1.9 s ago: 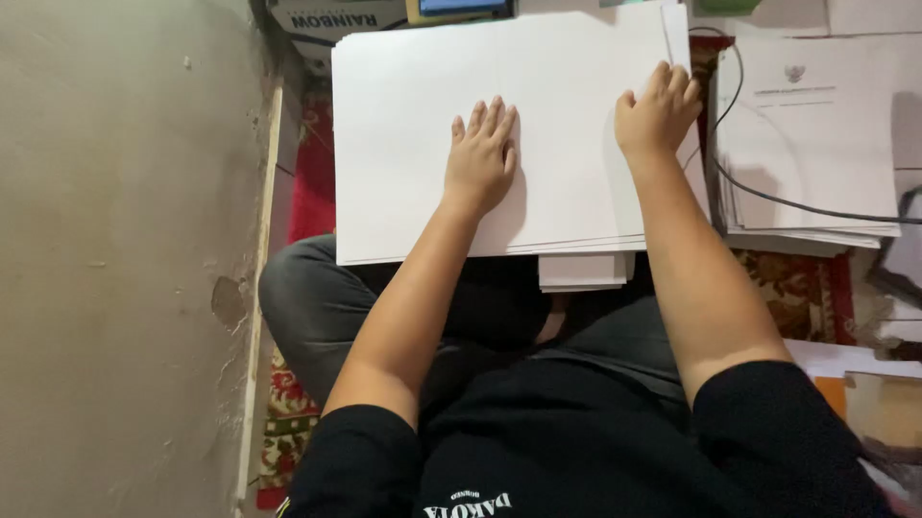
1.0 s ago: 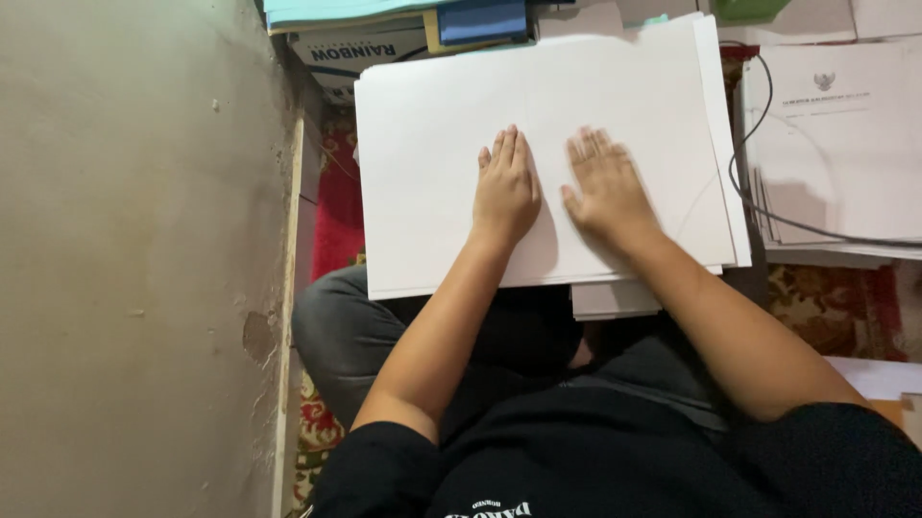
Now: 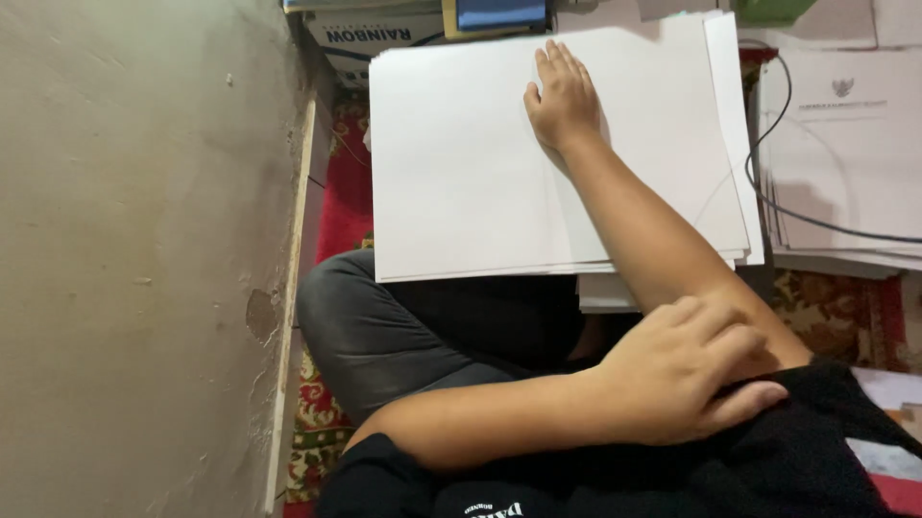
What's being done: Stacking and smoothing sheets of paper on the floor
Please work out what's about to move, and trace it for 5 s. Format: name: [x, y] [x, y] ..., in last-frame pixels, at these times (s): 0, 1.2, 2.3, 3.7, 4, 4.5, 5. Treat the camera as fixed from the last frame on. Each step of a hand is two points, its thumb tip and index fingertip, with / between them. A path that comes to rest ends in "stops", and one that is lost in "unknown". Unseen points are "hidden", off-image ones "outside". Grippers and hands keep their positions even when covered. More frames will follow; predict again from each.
left hand: [779, 398]/[760, 351] [735, 506]/[753, 500] [564, 220]/[552, 171] [548, 208]/[535, 163] [551, 200]/[537, 159] [573, 80]/[549, 45] [575, 172]/[564, 131]
right hand: [531, 85]/[538, 49] [537, 82]/[541, 47] [708, 157]/[739, 123] [538, 70]/[528, 35] [647, 83]/[664, 44] [654, 95]/[680, 54] [663, 92]/[694, 54]

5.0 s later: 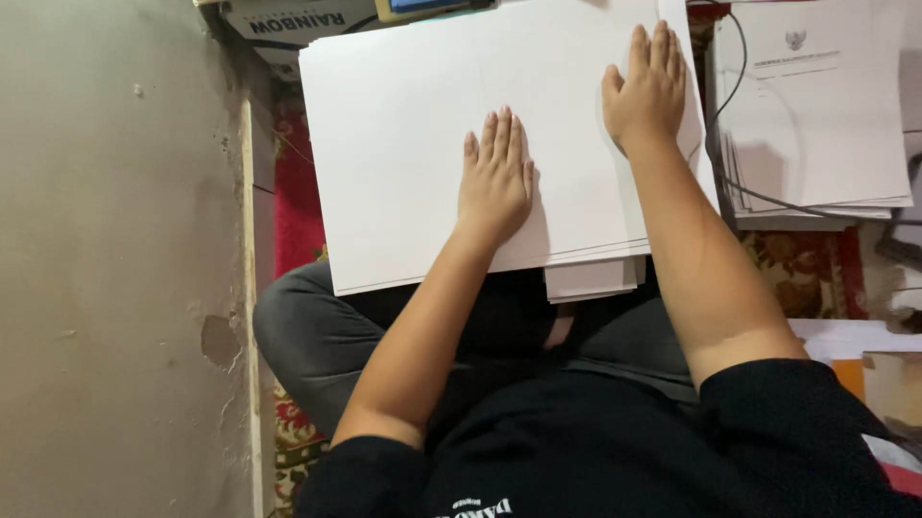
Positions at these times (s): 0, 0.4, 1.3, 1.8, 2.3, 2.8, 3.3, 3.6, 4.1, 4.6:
left hand: [530, 161]/[515, 118] [518, 161]/[500, 122] [507, 172]/[490, 129] [482, 183]/[498, 159] [393, 163]/[325, 159] [395, 165]/[341, 146] [379, 159]/[334, 140] [468, 180]/[454, 143] [531, 93]/[492, 50] [565, 163]/[536, 117]
right hand: [613, 67]/[641, 25] [574, 165]/[606, 119] [612, 33]/outside [641, 59]/[670, 37] [601, 117]/[621, 89] [458, 34]/[474, 13] [491, 179]/[490, 127] [500, 220]/[497, 173] [579, 164]/[589, 118] [576, 167]/[584, 119]

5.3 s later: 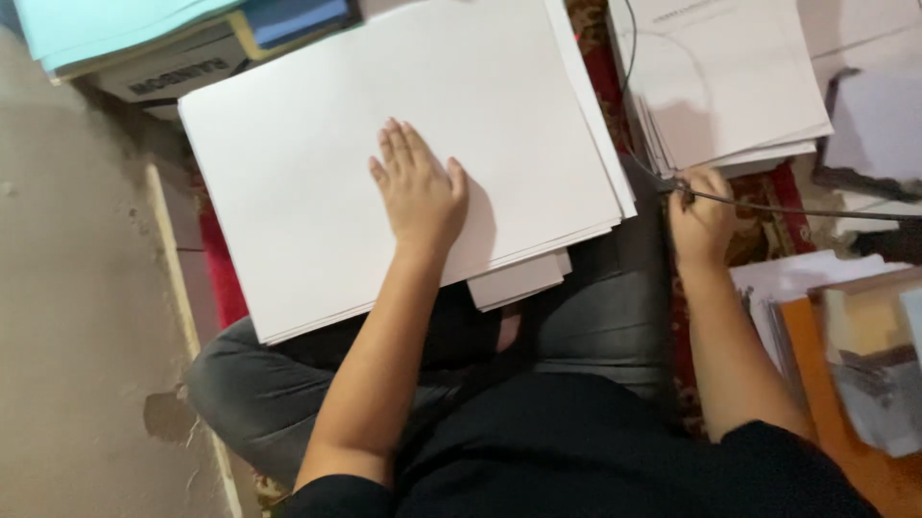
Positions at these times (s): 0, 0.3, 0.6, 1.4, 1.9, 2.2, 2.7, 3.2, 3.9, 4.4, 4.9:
white paper folder with printed emblem: [715, 69] [715, 69] [715, 69] [715, 69] [715, 69] [715, 69] [748, 38] [573, 45] [436, 99] [482, 116] [482, 128]
left hand: [456, 166]/[404, 127] [454, 169]/[407, 126] [451, 166]/[407, 125] [445, 165]/[407, 125] [445, 165]/[408, 125] [444, 164]/[407, 124] [446, 162]/[414, 123] [527, 101]/[522, 38] [335, 191]/[311, 138] [404, 215]/[384, 172] [425, 231]/[391, 173]
right hand: [680, 188]/[680, 181] [669, 168]/[688, 152] [688, 149]/[698, 151] [691, 150]/[696, 151] [694, 151]/[694, 149] [695, 137]/[693, 147] [745, 83]/[740, 73] [675, 192]/[633, 143] [562, 181]/[546, 137] [562, 136]/[559, 83] [559, 146]/[545, 101]

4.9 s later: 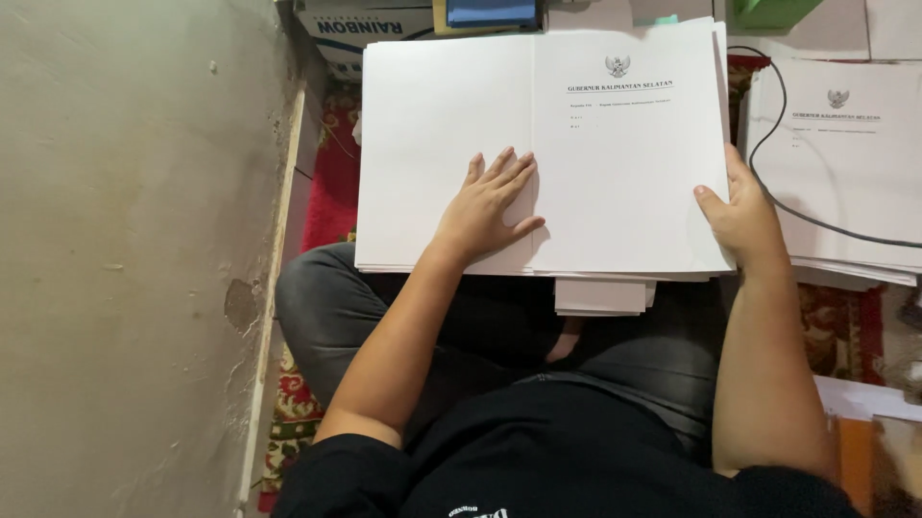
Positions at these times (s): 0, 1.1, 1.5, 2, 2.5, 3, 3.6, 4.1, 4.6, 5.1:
white paper folder with printed emblem: [630, 151] [629, 150] [639, 132] [542, 152] [535, 160] stops
left hand: [542, 222]/[534, 162] [542, 225]/[540, 170] [527, 208]/[542, 171] [485, 195]/[511, 157] [365, 153]/[354, 126] [537, 161]/[544, 121] [540, 160]/[542, 119] [540, 160]/[542, 123] [556, 163]/[545, 125] [552, 158]/[541, 118]
right hand: [701, 187]/[700, 145] [687, 184]/[733, 136] [766, 164]/[705, 162] [535, 222]/[534, 180] [532, 239]/[528, 189] [538, 228]/[534, 187] [687, 219]/[704, 181] [709, 248]/[719, 203] [669, 227]/[694, 202] [660, 138]/[692, 103]

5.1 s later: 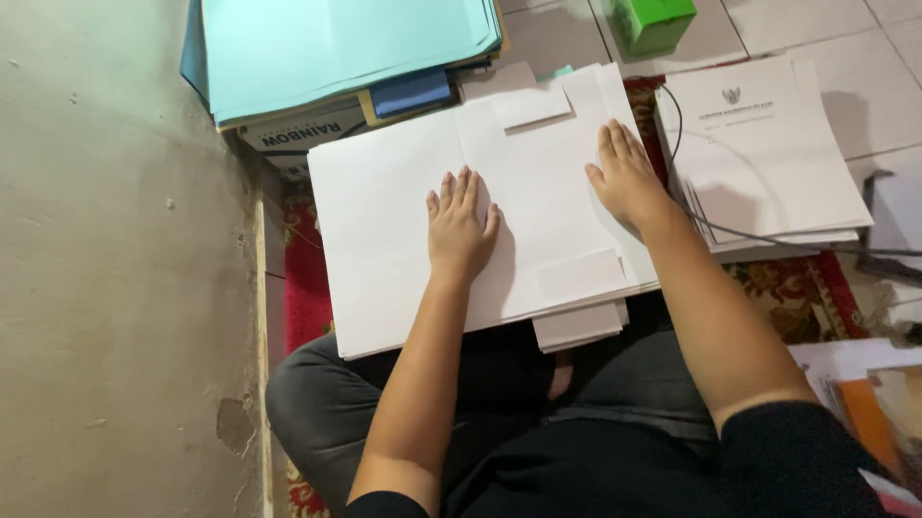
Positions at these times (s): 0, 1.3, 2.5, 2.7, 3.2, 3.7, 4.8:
right hand: [586, 167]/[604, 131] [588, 112]/[590, 81] [542, 311]/[518, 245] [544, 201]/[550, 159] [539, 130]/[564, 119] [515, 126]/[521, 91] [476, 153]/[486, 109]

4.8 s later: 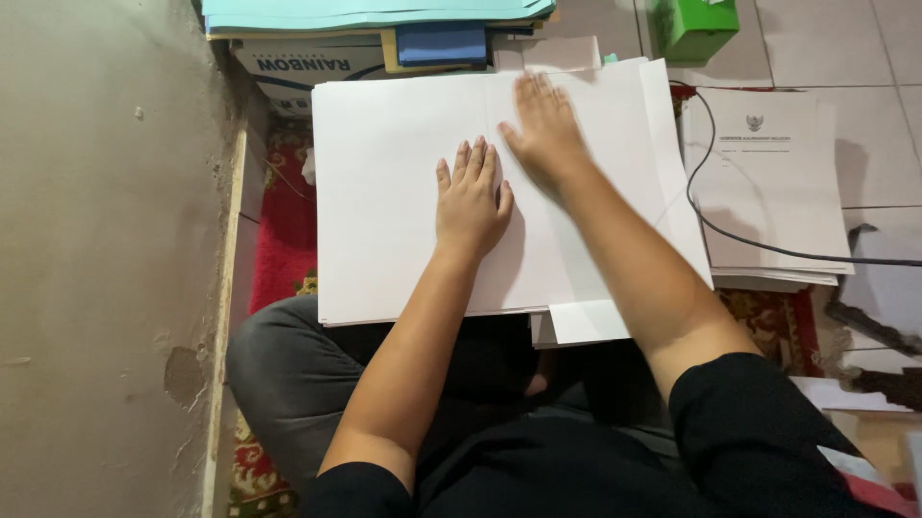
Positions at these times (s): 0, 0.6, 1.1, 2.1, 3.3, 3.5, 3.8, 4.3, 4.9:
left hand: [504, 186]/[491, 146] [504, 185]/[486, 146] [501, 185]/[491, 146] [500, 180]/[492, 145] [500, 178]/[488, 139] [500, 179]/[487, 143] [507, 182]/[486, 142] [505, 176]/[483, 137] [528, 252]/[514, 207]
right hand: [500, 123]/[519, 77] [498, 95]/[534, 61] [552, 69]/[588, 44] [508, 190]/[520, 142] [595, 161]/[626, 122] [602, 229]/[640, 186] [590, 175]/[628, 135] [590, 103]/[626, 71] [588, 151]/[623, 117]

